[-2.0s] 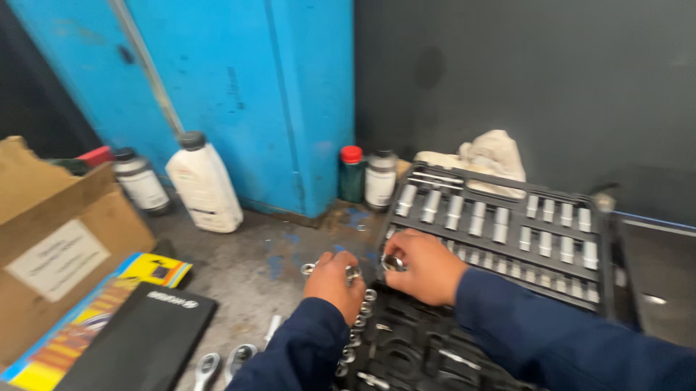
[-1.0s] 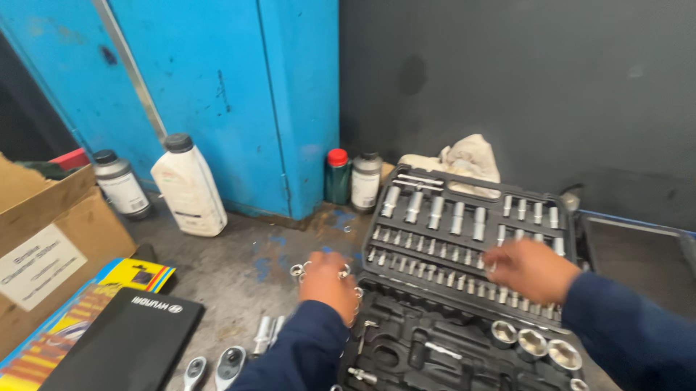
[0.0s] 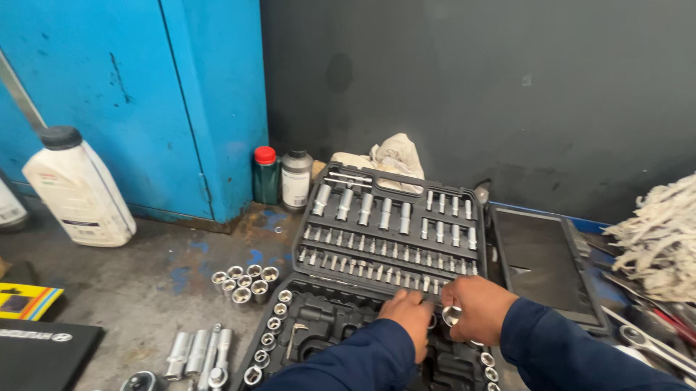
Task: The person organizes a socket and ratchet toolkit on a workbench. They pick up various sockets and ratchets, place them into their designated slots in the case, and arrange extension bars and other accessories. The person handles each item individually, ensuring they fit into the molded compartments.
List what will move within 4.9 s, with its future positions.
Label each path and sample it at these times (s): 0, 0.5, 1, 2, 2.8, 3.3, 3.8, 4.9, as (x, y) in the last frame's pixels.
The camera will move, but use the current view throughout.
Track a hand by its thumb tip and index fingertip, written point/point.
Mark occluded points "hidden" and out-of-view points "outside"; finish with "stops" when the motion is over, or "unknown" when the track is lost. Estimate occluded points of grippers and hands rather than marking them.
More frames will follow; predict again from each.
large chrome socket: (431, 320) (419, 300) (191, 282) (217, 287) stops
large chrome socket: (451, 315) (443, 272) (265, 238) (271, 254) stops
largest chrome socket: (473, 328) (473, 328) (473, 328) (473, 328) (368, 320) (219, 234) (231, 242) (224, 253)
left hand: (420, 342)/(425, 316) (411, 316)/(410, 291) (185, 291)/(174, 271) (270, 284)/(258, 264) (360, 361)/(347, 306) (231, 236)/(217, 223) (238, 249)/(228, 239) (272, 308)/(268, 294)
right hand: (455, 332)/(450, 307) (434, 287)/(428, 253) (257, 248)/(245, 230) (467, 286)/(466, 276) (365, 342)/(354, 307) (322, 304)/(326, 280) (367, 312)/(370, 297) (279, 297)/(264, 285)

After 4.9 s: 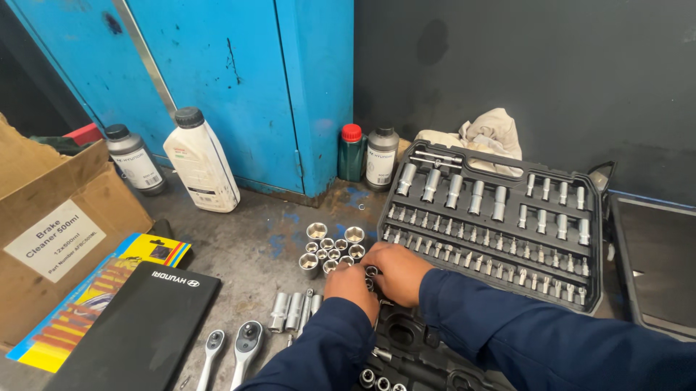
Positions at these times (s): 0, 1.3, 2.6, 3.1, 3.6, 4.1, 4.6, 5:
small chrome socket: (371, 270) (344, 265) (259, 281) stops
small chrome socket: (369, 285) (242, 273) (242, 281) stops
small chrome socket: hidden hidden (267, 251) (251, 266) stops
small chrome socket: (358, 311) (358, 311) (358, 311) (358, 311) (358, 311) (356, 296) (310, 249) (274, 259)
small chrome socket: (352, 326) (352, 326) (352, 326) (352, 326) (352, 326) (309, 307) (263, 286) (224, 269)
left hand: (368, 290)/(364, 276) (235, 272)/(231, 264) (231, 283)/(237, 264) (225, 285)/(232, 267) (301, 290)/(311, 277) (343, 335)/(338, 316) (292, 296)/(282, 291) (214, 269)/(212, 259)
right hand: (376, 281)/(362, 268) (334, 275)/(344, 268) (266, 256)/(257, 250) (259, 264)/(235, 265) (357, 274)/(347, 265) (342, 309)/(330, 302) (299, 250)/(298, 242) (267, 260)/(259, 251)

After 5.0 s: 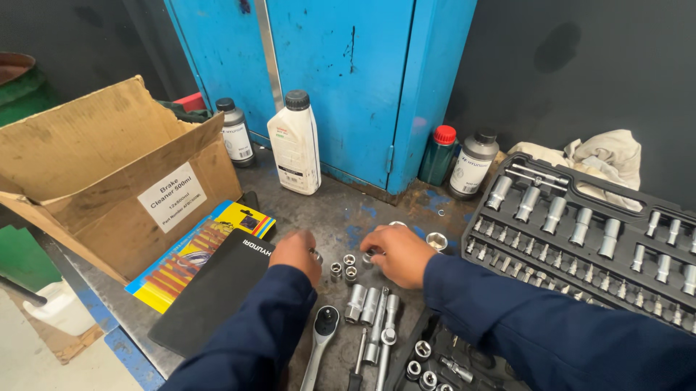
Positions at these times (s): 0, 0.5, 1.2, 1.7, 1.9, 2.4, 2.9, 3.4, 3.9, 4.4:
small chrome socket: (369, 257) (361, 263) (364, 273) (364, 273) (364, 273) hidden hidden hidden hidden hidden
small chrome socket: (316, 256) (329, 255) (332, 266) (332, 266) (332, 266) hidden hidden hidden hidden hidden
small chrome socket: (422, 349) (422, 349) (427, 351) (434, 302) (393, 254) (363, 245) hidden hidden hidden hidden
small chrome socket: (413, 369) (413, 369) (413, 369) (420, 371) (419, 370) (345, 242) (342, 238) hidden hidden hidden
small chrome socket: hidden hidden hidden hidden hidden hidden hidden (435, 384) outside outside
left hand: (312, 257)/(311, 246) (322, 256)/(333, 248) (419, 363)/(430, 358) (410, 382)/(417, 373) (412, 385)/(422, 371) (345, 248)/(347, 238) (339, 243)/(344, 237) (358, 241)/(351, 225) outside/(459, 385) outside/(455, 389)
right hand: (374, 260)/(365, 249) (366, 268)/(355, 259) (449, 373)/(435, 355) (437, 329)/(432, 312) (396, 268)/(390, 253) (365, 255)/(356, 248) (438, 299)/(426, 284) outside outside outside

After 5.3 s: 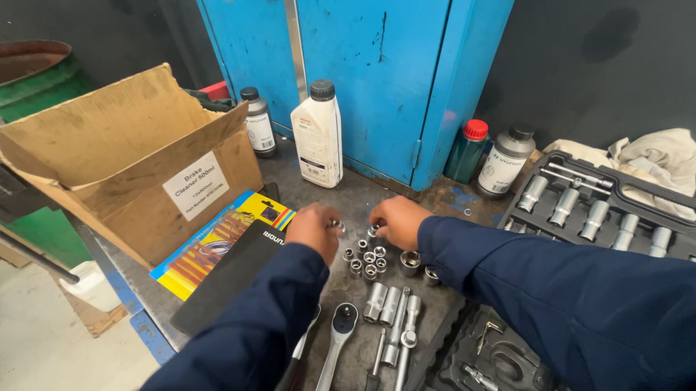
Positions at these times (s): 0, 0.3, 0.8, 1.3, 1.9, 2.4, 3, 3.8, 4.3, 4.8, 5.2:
small chrome socket: (337, 227) (347, 228) (357, 246) hidden hidden hidden hidden hidden hidden hidden hidden
small chrome socket: (374, 230) (370, 235) (380, 245) (380, 245) (380, 245) (380, 245) (380, 245) (380, 245) hidden hidden hidden
left hand: (338, 231)/(337, 221) (345, 232)/(346, 224) (345, 237)/(348, 234) (422, 369)/(427, 355) outside outside/(468, 381) outside outside outside outside outside
right hand: (379, 234)/(374, 222) (376, 238)/(369, 228) (388, 235)/(381, 226) outside/(498, 384) outside outside outside outside outside outside outside

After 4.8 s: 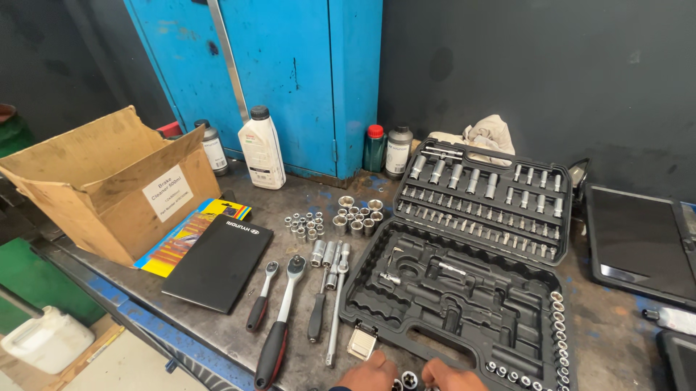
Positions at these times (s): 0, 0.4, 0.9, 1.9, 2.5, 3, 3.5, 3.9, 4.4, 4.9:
large ratchet with red-black handle: (281, 324) (281, 324) (281, 324) (281, 324) (281, 324) (281, 324) (281, 324) (281, 324) (281, 324) (294, 262)
left hand: (389, 383)/(385, 378) (366, 368)/(374, 368) outside/(383, 373) (347, 361)/(357, 354) (346, 303)/(354, 291) (360, 312)/(365, 303) (349, 297)/(359, 316) (353, 275)/(359, 289) (299, 274)/(288, 265) (294, 272)/(285, 268)
right hand: (427, 385)/(429, 378) (437, 386)/(431, 372) outside (452, 363)/(439, 370) (396, 273)/(389, 259) (405, 294)/(396, 282) (348, 293)/(342, 274) (339, 311)/(336, 255) (384, 282)/(377, 261) (378, 279)/(371, 270)

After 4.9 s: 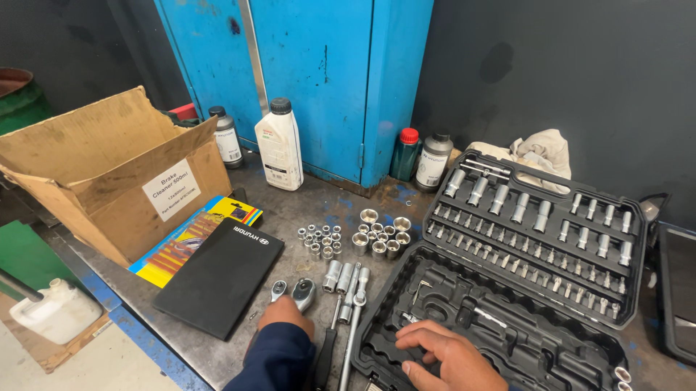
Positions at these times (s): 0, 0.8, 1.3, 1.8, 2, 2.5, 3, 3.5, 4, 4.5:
large ratchet with red-black handle: (300, 298) (435, 348) (566, 383) (524, 356) (517, 356) (543, 377) stops
small ratchet with red-black handle: (276, 293) (276, 293) (276, 293) (276, 293) (276, 293) (276, 293) (273, 316) (431, 361) outside outside
left hand: (298, 320)/(289, 312) (447, 350)/(447, 340) (451, 376)/(450, 365) (436, 376)/(437, 369) (423, 374)/(427, 369) (356, 356)/(356, 346) (271, 341)/(260, 333) (430, 379)/(434, 376) outside outside
right hand: (407, 365)/(398, 345) outside/(443, 347) outside/(565, 377) (514, 363)/(507, 338) (514, 365)/(503, 337) (528, 358)/(520, 338) outside outside outside outside/(552, 390)

